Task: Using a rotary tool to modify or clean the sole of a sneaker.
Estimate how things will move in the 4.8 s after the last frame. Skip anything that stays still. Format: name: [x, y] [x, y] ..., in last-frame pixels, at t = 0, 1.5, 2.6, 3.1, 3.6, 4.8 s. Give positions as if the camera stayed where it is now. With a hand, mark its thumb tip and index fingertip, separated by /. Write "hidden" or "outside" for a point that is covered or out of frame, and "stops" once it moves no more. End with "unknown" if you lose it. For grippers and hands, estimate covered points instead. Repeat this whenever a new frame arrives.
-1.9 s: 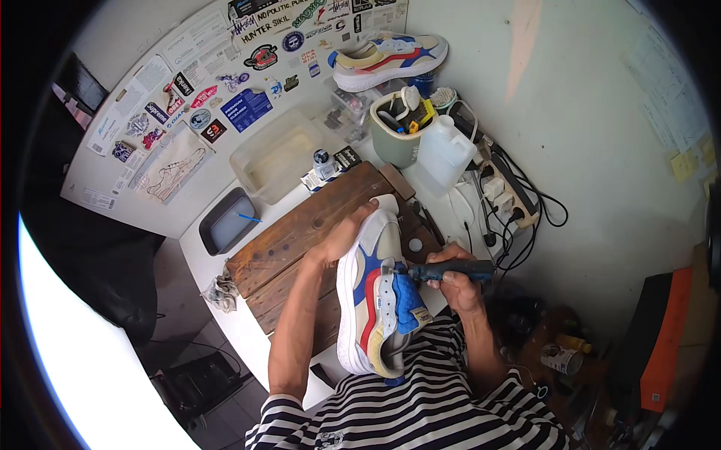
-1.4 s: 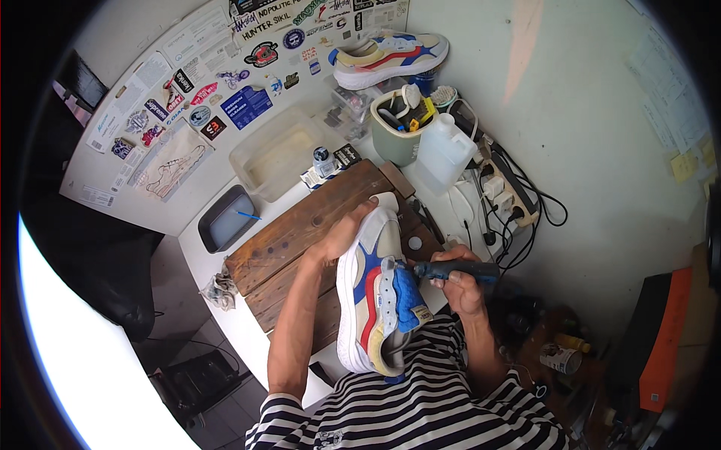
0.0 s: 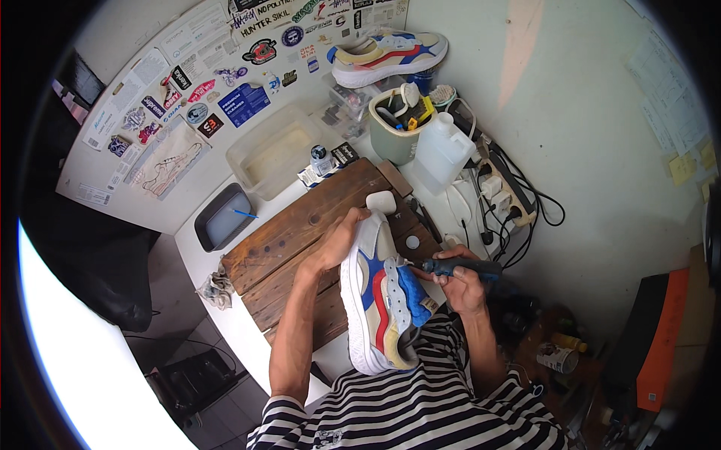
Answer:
right hand: [458, 271]/[442, 256] [454, 273]/[441, 267] [455, 274]/[442, 267] [452, 275]/[439, 268] [450, 275]/[438, 266] [450, 287]/[438, 278]

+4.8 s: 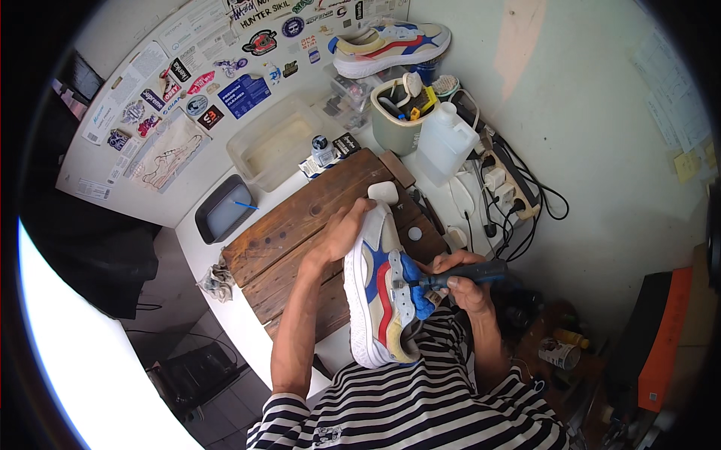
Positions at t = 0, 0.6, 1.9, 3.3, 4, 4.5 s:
white, blue and red sneaker: [381, 288] [381, 288] hidden [328, 253] [342, 253] [342, 253]
dark rotary tool: [463, 273] [464, 271] [464, 270] [480, 263] [439, 250] [437, 253]
right hand: [452, 280]/[441, 270] [454, 279]/[441, 272] [458, 271]/[446, 267] [484, 270]/[468, 250] [426, 253]/[416, 239] [423, 258]/[413, 246]

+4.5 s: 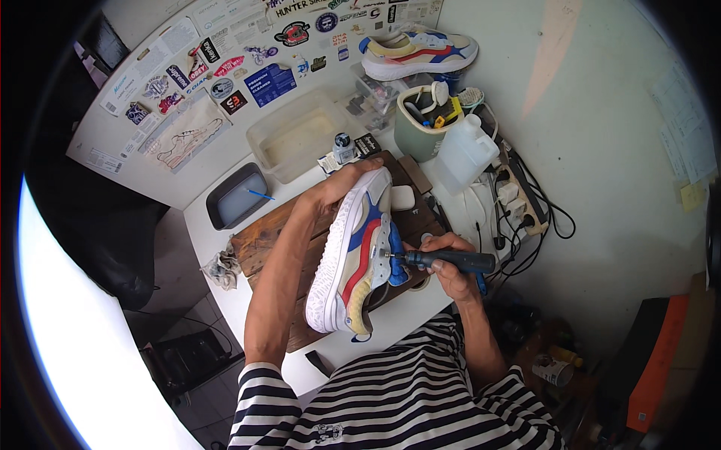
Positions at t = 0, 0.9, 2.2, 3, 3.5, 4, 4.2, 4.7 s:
dark rotary tool: [448, 260] [449, 270] [453, 265] [453, 270] [454, 275] stops
right hand: [435, 263]/[426, 251] [433, 274]/[425, 261] [439, 267]/[431, 255] [441, 273]/[435, 261] [442, 279]/[435, 267] [442, 283]/[434, 270] stops

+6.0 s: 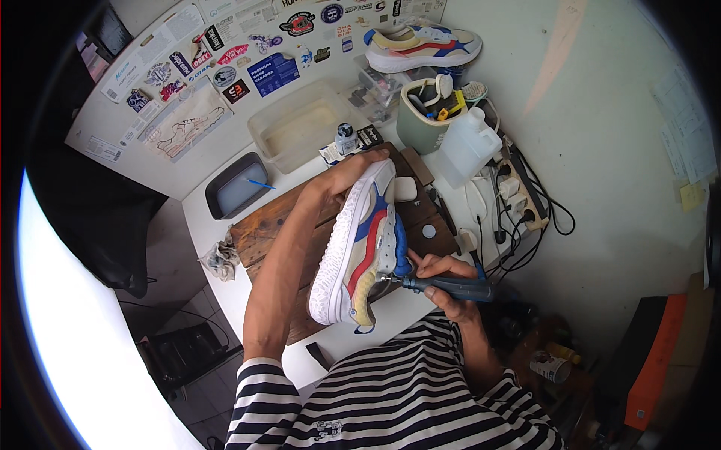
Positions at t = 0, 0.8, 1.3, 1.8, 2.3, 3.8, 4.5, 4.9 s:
white, blue and red sneaker: [357, 244] [357, 243] [357, 243] [356, 244] [357, 243] [373, 283] [379, 283] [379, 283]
dark rotary tool: [447, 287] [451, 289] [453, 291] [457, 286] [450, 277] [443, 240] [443, 229] [445, 231]
left hand: [382, 152]/[382, 174] [381, 156]/[379, 164] [382, 156]/[381, 167] [379, 158]/[378, 167] [381, 154]/[381, 167] [364, 184]/[384, 204] [379, 188]/[399, 205] unknown
right hand: [429, 287]/[424, 273] [431, 292]/[427, 277] [439, 290]/[433, 279] [442, 287]/[436, 275] [432, 278]/[426, 267] [440, 249]/[423, 234] [435, 234]/[421, 225] [437, 237]/[422, 227]

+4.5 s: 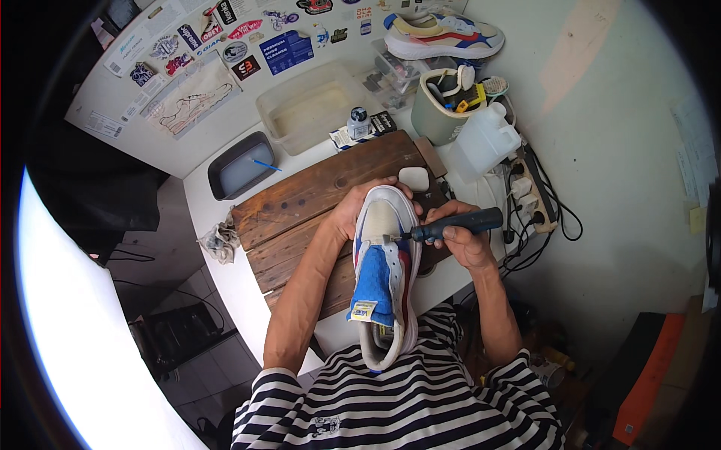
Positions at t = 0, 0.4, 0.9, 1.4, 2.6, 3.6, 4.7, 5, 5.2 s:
dark rotary tool: [455, 225] [458, 228] [460, 228] [460, 230] [463, 236] [463, 236] [460, 238] [462, 243] [461, 247]
right hand: [447, 231]/[433, 219] [449, 233]/[434, 221] [451, 235]/[436, 222] [452, 234]/[437, 223] [456, 238]/[442, 228] [454, 239]/[442, 230] [451, 243]/[440, 232] [452, 250]/[441, 237] [452, 253]/[441, 240]

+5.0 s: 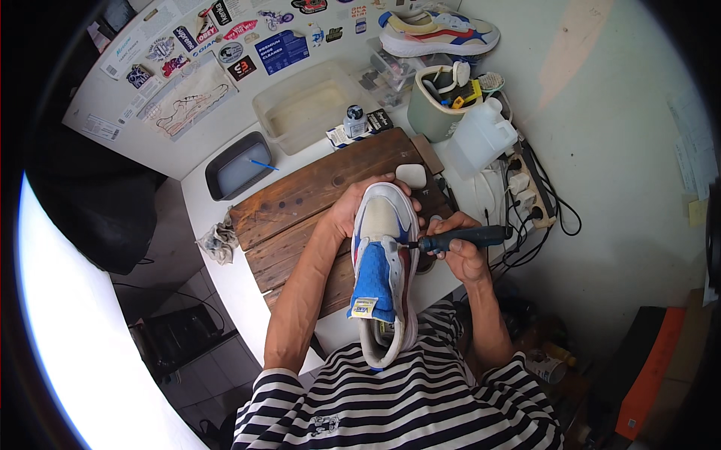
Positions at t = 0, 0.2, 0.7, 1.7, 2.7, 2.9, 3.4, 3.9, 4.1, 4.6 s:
dark rotary tool: [460, 238] [458, 243] [462, 245] [463, 247] [460, 243] [461, 247] [460, 244] [457, 239] [460, 241] [459, 254]
right hand: [450, 246]/[438, 233] [450, 248]/[439, 236] [453, 250]/[442, 238] [456, 249]/[445, 239] [453, 248]/[441, 238] [453, 250]/[442, 241] [452, 248]/[442, 240] [448, 243]/[438, 232] [451, 246]/[439, 236] [451, 260]/[441, 248]

